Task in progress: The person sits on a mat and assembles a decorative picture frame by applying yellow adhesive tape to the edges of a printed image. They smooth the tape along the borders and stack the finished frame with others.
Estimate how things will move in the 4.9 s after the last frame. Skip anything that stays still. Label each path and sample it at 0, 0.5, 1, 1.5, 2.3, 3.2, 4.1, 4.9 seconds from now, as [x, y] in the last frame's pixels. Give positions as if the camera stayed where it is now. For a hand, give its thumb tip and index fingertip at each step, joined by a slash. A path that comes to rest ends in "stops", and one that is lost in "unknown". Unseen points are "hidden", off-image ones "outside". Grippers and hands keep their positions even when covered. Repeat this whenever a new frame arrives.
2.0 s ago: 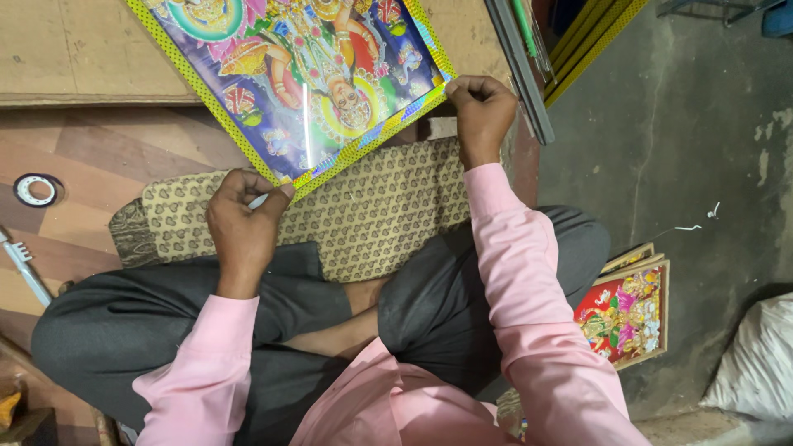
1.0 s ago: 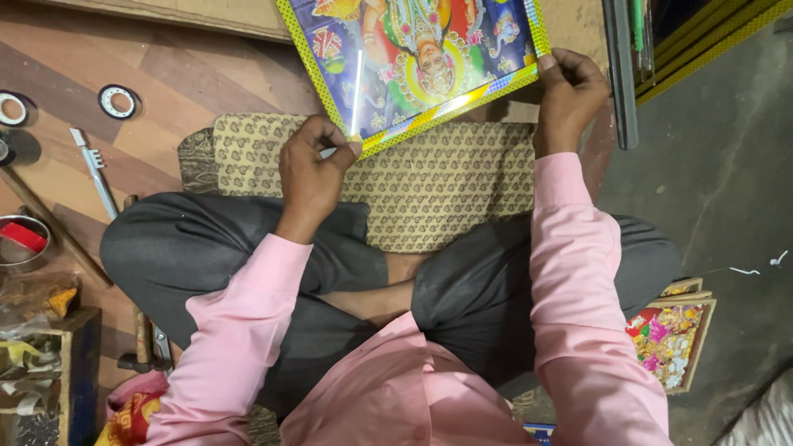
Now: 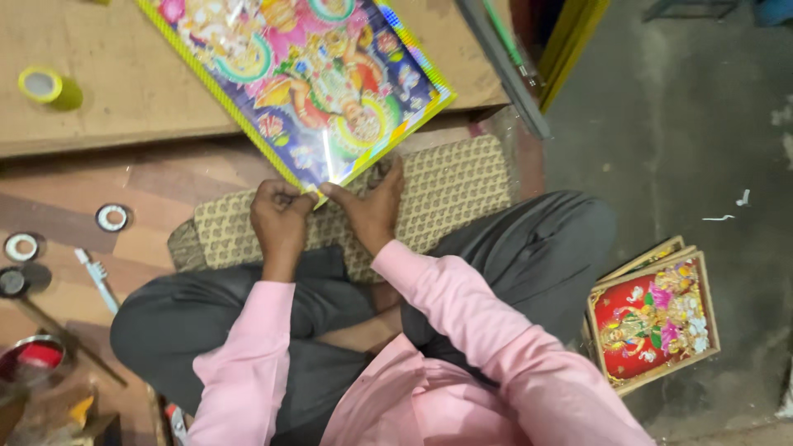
yellow-bordered deity picture frame: [304, 68] [288, 46] [301, 45] [315, 64] [327, 93] [321, 94] [314, 45] [274, 54]
small roll of holographic tape: [285, 198] hidden hidden hidden [294, 208] [269, 207] [316, 226] [253, 220]
left hand: [312, 191]/[295, 192] [300, 193]/[276, 182] [306, 191]/[284, 181] [314, 183]/[293, 174] [296, 189]/[288, 185] [269, 181]/[274, 177] [323, 187]/[330, 198] [242, 184]/[249, 178]
right hand: [335, 183]/[401, 154] [485, 63]/[487, 58] [474, 73]/[478, 74] [371, 168]/[366, 146] [321, 204]/[310, 187] [347, 190]/[342, 170] [344, 175]/[380, 140] [424, 25]/outside

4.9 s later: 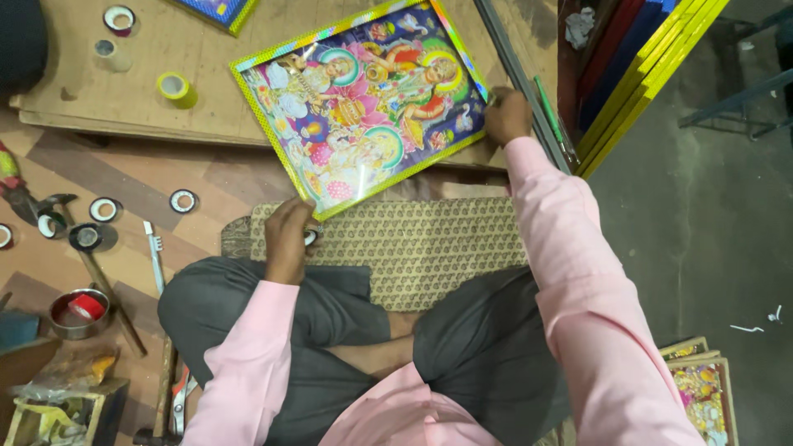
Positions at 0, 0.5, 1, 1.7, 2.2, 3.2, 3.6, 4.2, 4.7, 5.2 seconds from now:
yellow-bordered deity picture frame: [362, 105] [363, 115] [363, 115] [360, 112] [356, 110] [380, 129] [386, 135] [381, 138] [366, 130] [366, 114]
small roll of holographic tape: [309, 237] [353, 226] [358, 227] [325, 229] [302, 230] hidden hidden hidden hidden hidden
left hand: [309, 204]/[314, 200] [370, 236]/[342, 181] [372, 232]/[355, 219] [324, 221]/[311, 233] [325, 221]/[321, 217] [335, 217]/[324, 218] [335, 214]/[326, 215] [332, 215]/[324, 217] [332, 215]/[312, 194] [332, 211]/[313, 191]
right hand: [487, 101]/[496, 79] [386, 222]/[374, 213] [384, 218]/[381, 214] [506, 116]/[505, 115] [509, 120]/[510, 119] [517, 108]/[517, 104] [516, 109]/[519, 107] [515, 109]/[519, 108] [473, 126]/[518, 110] [362, 199]/[422, 173]

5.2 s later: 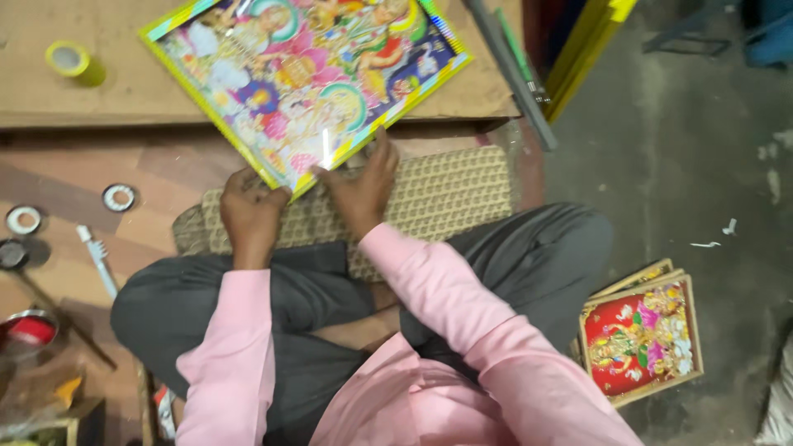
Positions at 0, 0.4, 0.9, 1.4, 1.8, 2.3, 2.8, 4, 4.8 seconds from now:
yellow-bordered deity picture frame: [307, 72] [308, 60] [315, 57] [317, 56] [324, 69] [333, 85] [320, 83] [321, 66] [314, 75]
small roll of holographic tape: hidden hidden hidden hidden hidden [294, 201] [290, 211] [242, 212] hidden
left hand: [288, 188]/[262, 168] [287, 187]/[262, 165] [290, 184]/[264, 161] [289, 181]/[270, 161] [298, 183]/[288, 166] [292, 183]/[288, 170] [299, 185]/[298, 191] [229, 182]/[218, 173] [326, 213]/[286, 166]
right hand: [319, 171]/[381, 133] [500, 89]/[506, 86] [491, 93]/[497, 94] [499, 82]/[499, 74] [339, 194]/[330, 172] [321, 198]/[309, 183] [432, 110]/[432, 93] [416, 152]/[416, 124] [416, 136]/[416, 119]

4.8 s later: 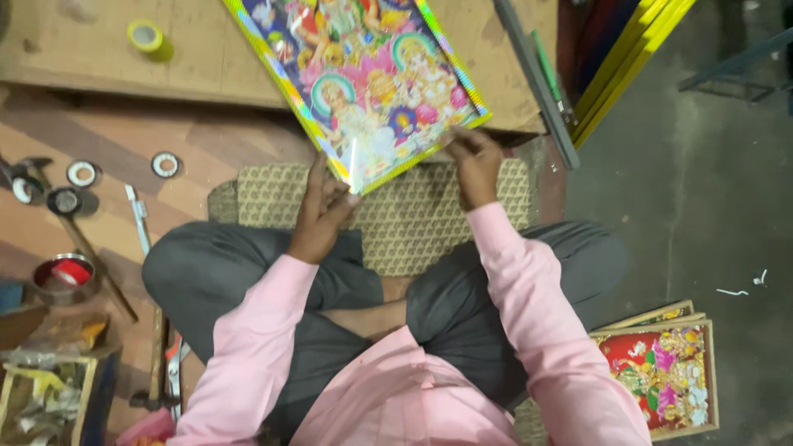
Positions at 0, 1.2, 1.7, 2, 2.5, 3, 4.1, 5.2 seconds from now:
yellow-bordered deity picture frame: [359, 72] [362, 80] [358, 90] [357, 91] [359, 94] [382, 114] [386, 117] [367, 81]
left hand: [353, 202]/[322, 154] [346, 193]/[335, 197] [349, 194]/[346, 194] [349, 195]/[347, 194] [352, 194]/[347, 193] [357, 191]/[344, 192] [357, 192]/[346, 178] [357, 190]/[347, 177]
right hand: [447, 140]/[449, 124] [491, 113]/[492, 113] [489, 117]/[491, 116] [491, 120]/[492, 117] [488, 117]/[500, 111] [491, 113]/[495, 109] [486, 110]/[504, 106] [540, 116]/[539, 113]

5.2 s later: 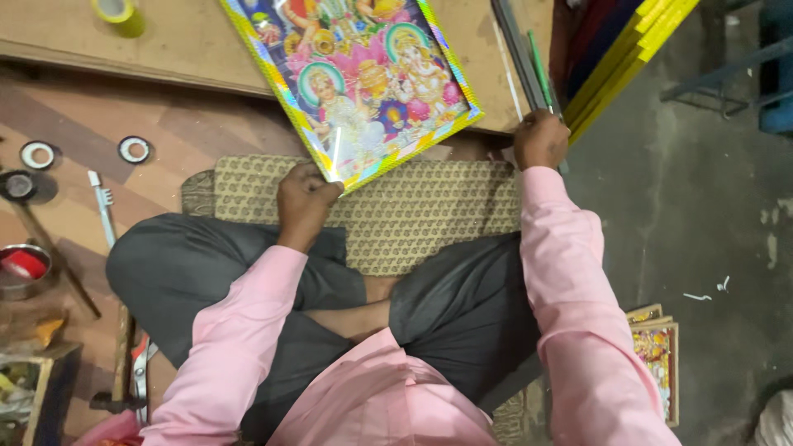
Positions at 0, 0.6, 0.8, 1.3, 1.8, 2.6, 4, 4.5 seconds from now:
yellow-bordered deity picture frame: [353, 72] [369, 90] [371, 91] [373, 101] [374, 99] [366, 89] [381, 34] [359, 54]
small roll of holographic tape: hidden hidden [331, 199] [329, 201] [330, 201] hidden [358, 196] [343, 191]
left hand: [339, 185]/[329, 171] [334, 183]/[327, 168] [332, 180]/[326, 165] [332, 183]/[327, 167] [332, 183]/[327, 168] [347, 188]/[339, 194] [374, 174]/[376, 180] [347, 168]/[352, 168]
right hand: [527, 118]/[526, 116] [373, 191]/[370, 171] [353, 198]/[346, 180] [354, 199]/[347, 181] [351, 199]/[346, 182] [483, 123]/[482, 106] [429, 119]/[418, 102] [401, 144]/[395, 135]

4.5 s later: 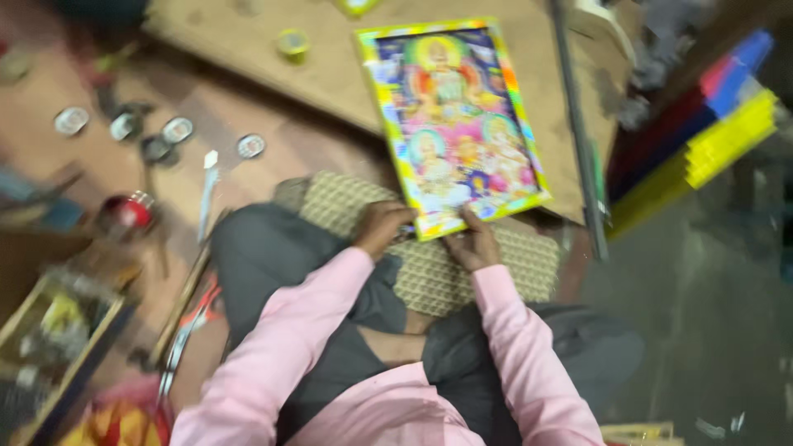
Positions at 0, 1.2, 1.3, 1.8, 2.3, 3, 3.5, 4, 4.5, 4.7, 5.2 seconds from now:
yellow-bordered deity picture frame: [452, 124] [575, 160] [559, 152] [542, 141] [558, 144] [594, 228] stops
yellow-bordered deity picture frame: hidden [663, 215] [663, 215] [687, 181] [723, 190] [593, 131] [478, 146] stops
small roll of holographic tape: [405, 229] [366, 196] [359, 198] [360, 208] [372, 207] [402, 212] [364, 202] [347, 207] [410, 223] [421, 228] [418, 228]
left hand: [416, 210]/[418, 212] [383, 181]/[387, 178] [380, 182]/[382, 180] [381, 188]/[382, 193] [391, 184]/[393, 190] [414, 190]/[417, 169] [385, 182]/[383, 167] [355, 188]/[350, 169] [422, 235]/[413, 172] [437, 244]/[426, 174] [433, 234]/[423, 208]
right hand: [465, 203]/[459, 195] [457, 202]/[450, 194] [442, 215]/[437, 214] [679, 198]/[648, 189] [714, 220]/[711, 211] [533, 224]/[540, 201] [423, 219]/[415, 212] [508, 226]/[507, 220] [482, 227]/[479, 211] [451, 231]/[445, 217] [447, 226]/[445, 223]

